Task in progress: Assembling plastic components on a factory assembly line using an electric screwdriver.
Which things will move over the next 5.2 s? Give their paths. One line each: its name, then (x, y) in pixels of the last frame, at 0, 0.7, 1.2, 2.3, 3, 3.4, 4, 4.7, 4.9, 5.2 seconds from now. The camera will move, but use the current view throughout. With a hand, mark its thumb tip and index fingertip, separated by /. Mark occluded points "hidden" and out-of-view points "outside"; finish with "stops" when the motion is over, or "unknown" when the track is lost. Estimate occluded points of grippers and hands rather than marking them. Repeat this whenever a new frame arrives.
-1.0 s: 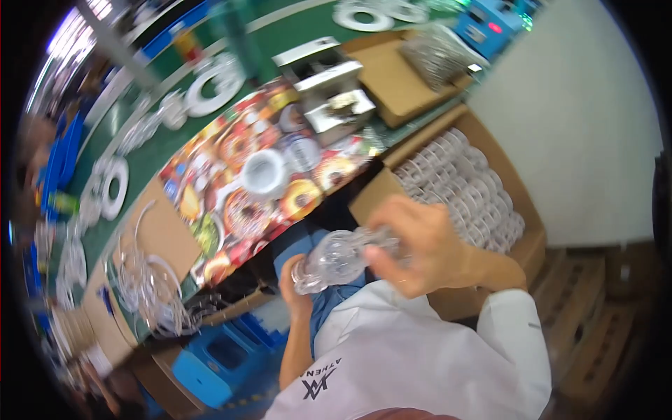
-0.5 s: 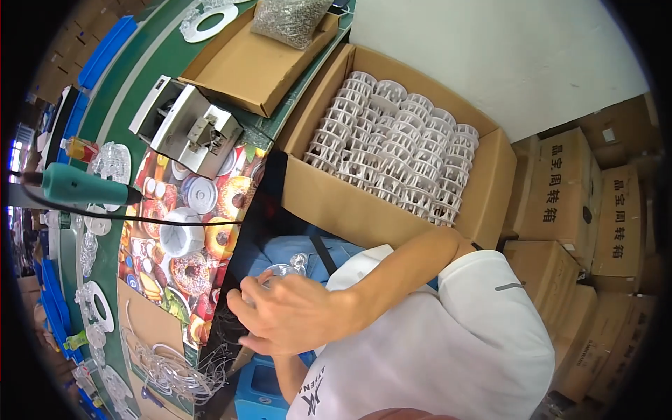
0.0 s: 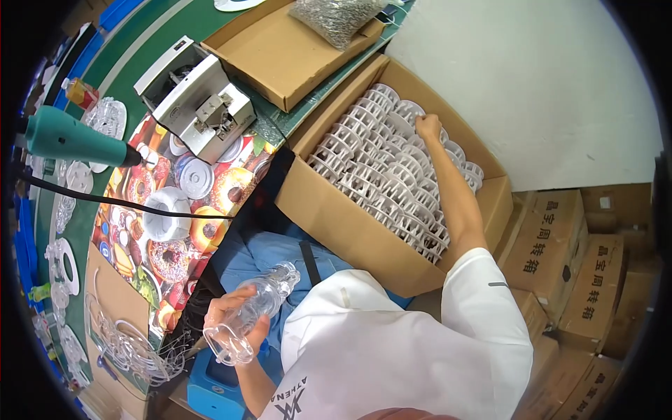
clear plastic ornamental stem: (253, 311) (250, 308) (304, 243) (289, 287) (200, 333) (146, 357) (97, 244) (130, 231) (139, 222) (144, 224)
white plastic disc with pegs: (410, 113) (412, 118) (394, 145) (313, 210) (226, 297) (106, 397) (43, 248) (84, 226) (93, 211) (98, 202)
teal electric screwdriver: (77, 140) (77, 140) (77, 140) (77, 140) (77, 140) (64, 142) (169, 76) (179, 49) (176, 55) (146, 25)
left hand: (267, 317)/(240, 298) (272, 290)/(255, 284) (326, 242)/(311, 227) (327, 229)/(320, 202) (206, 304)/(199, 251) (121, 365)/(104, 343) (64, 220)/(59, 206) (104, 202)/(84, 195) (117, 200)/(94, 194) (122, 197)/(96, 188)
right hand: (418, 116)/(421, 120) (433, 114)/(433, 117) (434, 137)/(429, 139) (347, 220)/(348, 222) (175, 114)/(155, 31) (61, 174)/(56, 125) (148, 119)/(140, 47) (158, 66)/(161, 34) (156, 70)/(159, 38) (126, 40)/(129, 4)

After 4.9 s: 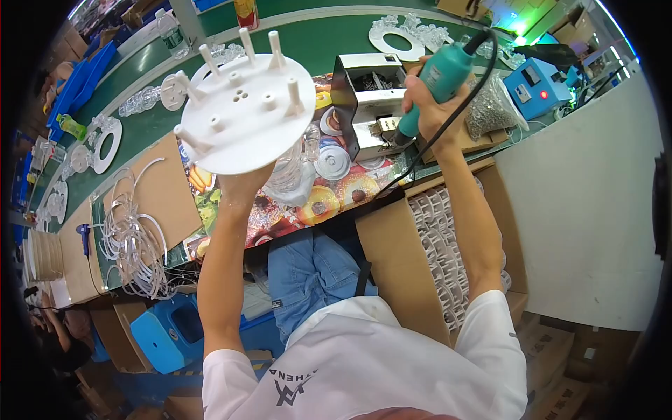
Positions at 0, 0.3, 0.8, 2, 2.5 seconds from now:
white plastic disc with pegs: (248, 113) (260, 111) (255, 118) (237, 121) (235, 124)
teal electric screwdriver: (435, 86) (471, 73) (432, 80) (437, 88) (447, 92)
right hand: (412, 79)/(423, 59) (441, 56)/(452, 32) (409, 72)/(421, 54) (414, 81)/(426, 61) (423, 84)/(435, 62)

